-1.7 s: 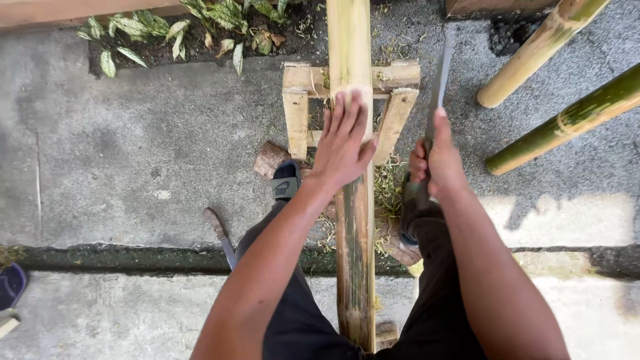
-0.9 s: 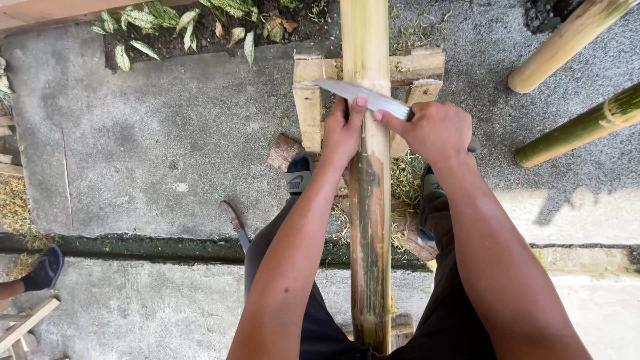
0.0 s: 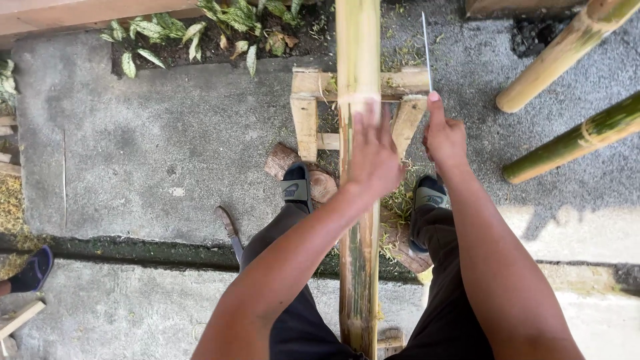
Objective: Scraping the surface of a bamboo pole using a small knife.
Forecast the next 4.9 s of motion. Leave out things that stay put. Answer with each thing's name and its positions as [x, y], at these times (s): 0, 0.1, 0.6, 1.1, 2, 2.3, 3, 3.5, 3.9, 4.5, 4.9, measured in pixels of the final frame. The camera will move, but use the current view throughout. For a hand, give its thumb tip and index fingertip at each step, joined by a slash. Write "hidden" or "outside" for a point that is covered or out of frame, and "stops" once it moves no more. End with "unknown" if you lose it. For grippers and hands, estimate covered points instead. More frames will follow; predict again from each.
small knife with dark handle: [433, 95] [435, 94] [374, 167] [383, 163] [377, 116] [374, 103] [390, 131] [391, 137] [392, 123] [392, 120] [393, 145]
left hand: [415, 150]/[384, 139] [424, 190]/[391, 192] [330, 146]/[345, 150] [326, 132]/[356, 146] [322, 83]/[355, 111] [321, 58]/[354, 86] [331, 99]/[362, 128] [337, 105]/[364, 133] [333, 91]/[365, 119] [336, 91]/[364, 119] [338, 116]/[364, 142]
right hand: [434, 94]/[428, 133] [438, 96]/[432, 136] [361, 177]/[402, 179] [361, 175]/[406, 178] [356, 130]/[405, 134] [358, 111]/[399, 128] [366, 143]/[415, 149] [372, 150]/[418, 158] [372, 136]/[422, 141] [371, 135]/[419, 141] [376, 157]/[423, 160]

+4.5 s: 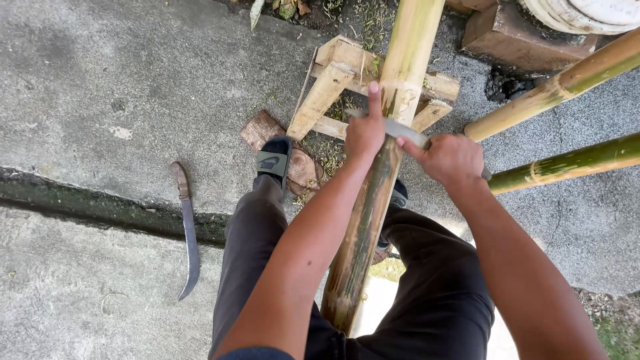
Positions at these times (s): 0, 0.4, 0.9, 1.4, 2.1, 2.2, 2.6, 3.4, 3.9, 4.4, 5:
small knife with dark handle: [416, 138] [411, 162] [416, 129] [415, 154] [410, 115] [405, 115] [437, 131] [464, 140] [449, 124] [444, 121] [417, 126]
left hand: [372, 92]/[380, 127] [369, 117]/[378, 150] [375, 80]/[382, 117] [371, 106]/[377, 141] [373, 59]/[378, 95] [375, 54]/[381, 95] [407, 98]/[382, 91] [404, 111]/[402, 91] [402, 104]/[393, 97] [344, 76]/[340, 93] [371, 79]/[372, 103]
right hand: [398, 146]/[434, 165] [396, 169]/[433, 183] [398, 137]/[435, 159] [396, 158]/[433, 177] [395, 123]/[429, 141] [395, 118]/[423, 137] [445, 130]/[421, 165] [486, 134]/[450, 161] [454, 128]/[432, 162] [444, 126]/[429, 160] [402, 132]/[435, 149]

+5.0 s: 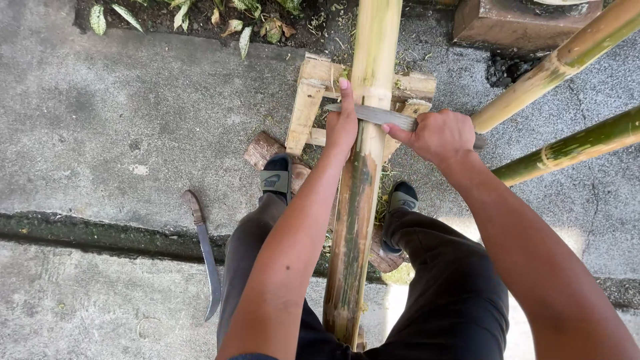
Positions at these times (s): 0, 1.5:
small knife with dark handle: [402, 121] [387, 108]
left hand: [346, 82]/[359, 103] [356, 61]/[368, 93]
right hand: [383, 130]/[424, 141] [386, 109]/[397, 141]

